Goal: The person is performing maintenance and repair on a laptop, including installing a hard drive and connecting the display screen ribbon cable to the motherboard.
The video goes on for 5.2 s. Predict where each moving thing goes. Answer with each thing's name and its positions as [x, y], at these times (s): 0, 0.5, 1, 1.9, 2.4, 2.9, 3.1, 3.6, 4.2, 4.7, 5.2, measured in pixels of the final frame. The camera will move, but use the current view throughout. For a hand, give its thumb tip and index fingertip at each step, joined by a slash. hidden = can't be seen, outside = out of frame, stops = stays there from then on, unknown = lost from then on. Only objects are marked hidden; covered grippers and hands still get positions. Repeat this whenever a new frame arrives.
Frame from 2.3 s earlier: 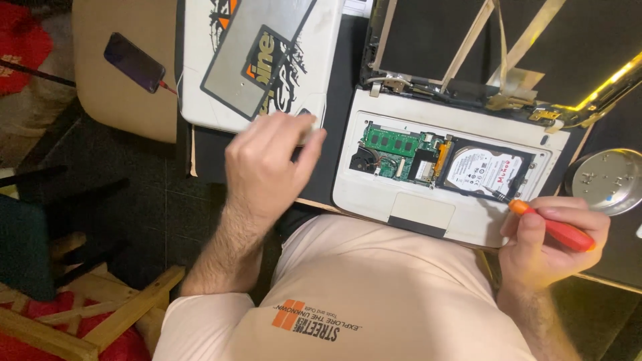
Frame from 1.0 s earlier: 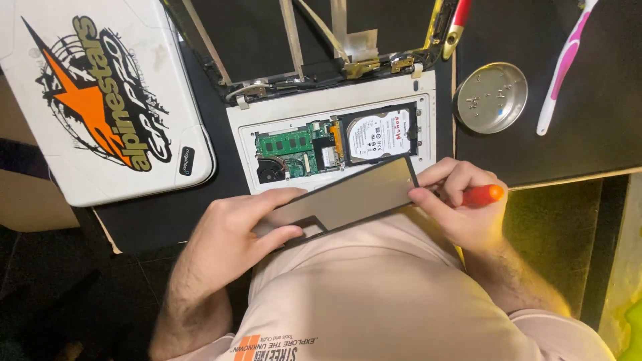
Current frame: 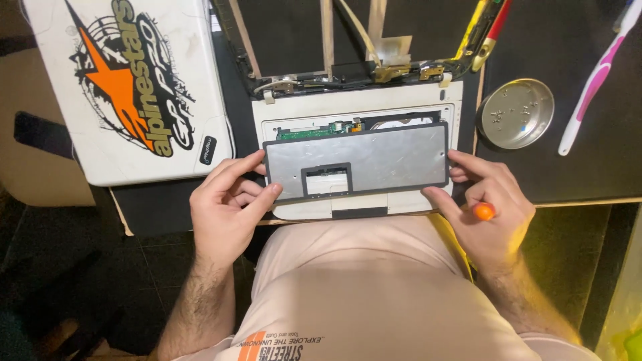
grey metal cover plate with black rim: [356, 162] [357, 147] [369, 140] [361, 136] [368, 125] [392, 110] [392, 110] [392, 110] [374, 115] [362, 124] [362, 123]
orange-red screwdriver: [483, 212] [467, 200] [459, 200] [574, 205] [604, 174] [575, 163] [582, 158] [567, 138] [568, 142] [512, 173] [504, 172]
left hand: [276, 186]/[261, 154] [276, 168]/[262, 135] [339, 168]/[346, 154] [426, 182]/[442, 145] [443, 180]/[440, 147] [440, 164]/[446, 161] [446, 178]/[444, 168] [452, 213]/[404, 179] [453, 191]/[439, 149] [442, 175]/[435, 146] [440, 170]/[437, 143]
right hand: [427, 184]/[474, 213] [427, 170]/[470, 199] [436, 170]/[468, 200] [555, 203]/[544, 199] [587, 164]/[596, 161] [553, 144]/[572, 150] [560, 139]/[578, 144] [549, 117]/[568, 122] [550, 119]/[568, 128] [487, 161]/[512, 165] [477, 160]/[503, 162]

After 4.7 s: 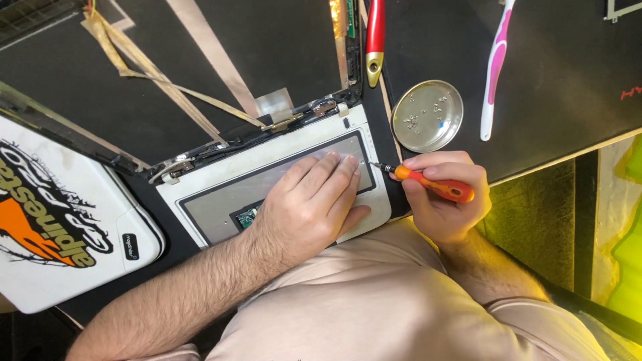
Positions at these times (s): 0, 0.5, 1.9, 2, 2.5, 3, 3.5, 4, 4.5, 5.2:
orange-red screwdriver: [433, 185] [426, 185] [422, 181] [422, 181] [393, 176] [363, 171] [362, 165] stops
left hand: [370, 202]/[355, 174] [367, 197]/[356, 171] [374, 205]/[358, 167] [373, 205]/[357, 167] [378, 220]/[353, 166] [369, 213]/[350, 169] [366, 208]/[348, 172] [363, 201]/[348, 170] stops
right hand: [408, 178]/[432, 176] [400, 177]/[423, 176] [399, 176]/[427, 172] [397, 174]/[426, 172] [382, 179]/[372, 182] [400, 158]/[406, 181] [397, 169]/[396, 178] [366, 172]/[390, 164] [406, 167]/[374, 169] [408, 165]/[404, 187]

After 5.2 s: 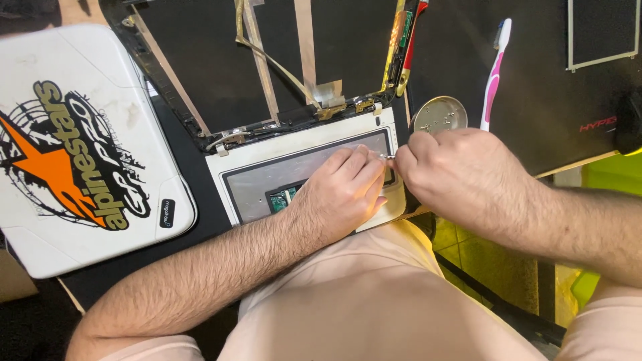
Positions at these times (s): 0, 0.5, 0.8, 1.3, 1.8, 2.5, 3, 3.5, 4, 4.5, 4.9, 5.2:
grey metal cover plate with black rim: [301, 170] [301, 170] [300, 170] [301, 171] [301, 172] [301, 169] [298, 172] [321, 178] [321, 178] [327, 216] [355, 268] [365, 291]
orange-red screwdriver: [392, 157] hidden hidden hidden hidden [418, 159] [497, 152] [475, 78] [467, 89] stops
open white laptop: [299, 132] [299, 132] [299, 132] [299, 132] [299, 132] [299, 132] [299, 132] [299, 132] [307, 130] [313, 169] [338, 225] [349, 248]
left hand: [384, 194]/[382, 161] [383, 195]/[380, 162] [384, 195]/[380, 163] [386, 195]/[379, 169] [386, 197]/[378, 168] [384, 199]/[385, 162] [383, 198]/[385, 168] [340, 221]/[318, 240] [204, 146]/[159, 101] [188, 167]/[194, 132] [226, 199]/[216, 168] [236, 222]/[229, 195]
right hand: [433, 160]/[430, 177] [439, 165]/[416, 164] [430, 164]/[418, 163] [420, 163]/[417, 172] [429, 168]/[416, 166] [420, 159]/[442, 163] [489, 143]/[503, 139] [480, 83]/[478, 81] [378, 231]/[386, 199] [390, 265]/[396, 243] [469, 346]/[456, 291] outside/[475, 322]

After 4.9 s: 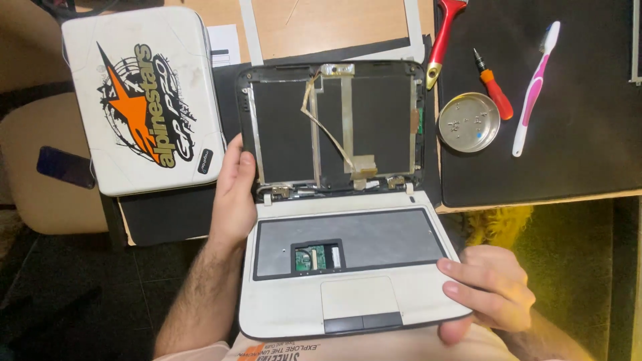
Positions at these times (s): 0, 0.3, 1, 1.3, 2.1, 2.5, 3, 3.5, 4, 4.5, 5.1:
grey metal cover plate with black rim: [348, 241] [354, 265] [358, 271] [355, 265] [339, 246] [335, 247] [340, 244] [351, 252] [351, 252] hidden hidden
open white laptop: [341, 201] [347, 224] [350, 230] [349, 221] [336, 201] [335, 201] [341, 197] stops
LCD screen panel: [637, 45] [637, 45] [637, 45] [637, 45] [637, 45] [637, 45] outside [538, 121] [383, 227] [349, 253] [343, 239]
left hand: [246, 155]/[247, 133] [252, 180]/[254, 161] [255, 192]/[264, 172] [255, 188]/[260, 156] [231, 177]/[238, 146] [227, 163]/[236, 131] [242, 179]/[223, 131] [275, 226]/[279, 166] [283, 234]/[290, 223] [290, 329]/[331, 228] [314, 315]/[338, 221]
right hand: [449, 339]/[446, 283] outside/[458, 313] [442, 211]/[445, 165] [447, 209]/[446, 153] [510, 148]/[491, 124] [610, 47]/outside [586, 84]/outside unknown

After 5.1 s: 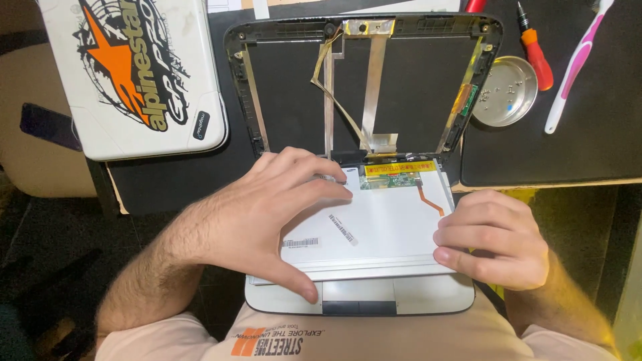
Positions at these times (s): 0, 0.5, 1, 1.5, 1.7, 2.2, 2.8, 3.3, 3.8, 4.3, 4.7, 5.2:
open white laptop: [356, 158] [356, 158] [356, 158] [356, 158] [349, 153] [347, 149] [341, 134] stops
LCD screen panel: [353, 221] [356, 229] [352, 212] [353, 209] [350, 210] [347, 208] [339, 192] [337, 195] [339, 197] [343, 199] [335, 194] [337, 189]
display ribbon cable with taped connector: [381, 146] [389, 145] [379, 130] [371, 132] [371, 132] [371, 132] [371, 132] [349, 118] [337, 134] [336, 149] [346, 143] [343, 139]
left hand: [318, 299]/[346, 199] [368, 130]/[363, 142] [364, 124]/[354, 119] [260, 148]/[235, 97] [270, 169]/[257, 119] [267, 163]/[260, 119] [253, 156]/[220, 106] [292, 176]/[285, 151] [316, 194]/[293, 147] [299, 163]/[297, 135] [292, 126]/[282, 142] [358, 258]/[354, 192]
right hand: [435, 251]/[443, 253] [441, 269]/[450, 270] [436, 239]/[446, 245] [423, 251]/[431, 238] [434, 289]/[427, 239] [459, 193]/[468, 130] [402, 133]/[404, 106] [369, 120]/[377, 124] [360, 134]/[370, 137] [355, 144]/[376, 152] [371, 157]/[378, 151] [370, 152]/[373, 147]

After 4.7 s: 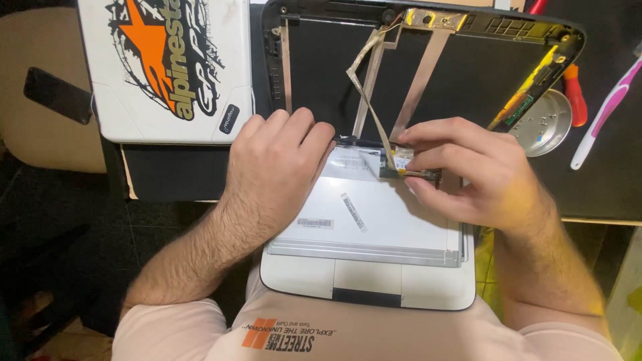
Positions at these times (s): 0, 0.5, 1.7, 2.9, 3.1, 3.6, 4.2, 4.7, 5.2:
display ribbon cable with taped connector: [399, 160] [391, 154] [391, 147] [400, 145] stops
left hand: [327, 130]/[315, 144] [378, 271]/[382, 204] [378, 161]/[362, 63] [360, 183]/[352, 130] [370, 229]/[362, 198] [375, 258]/[385, 174] [374, 258]/[387, 167] [380, 256]/[389, 164] [379, 256]/[390, 166]
right hand: [406, 172]/[415, 167] [403, 166]/[407, 161] [379, 172]/[397, 153] [403, 153]/[411, 145] [400, 153]/[406, 151] stops

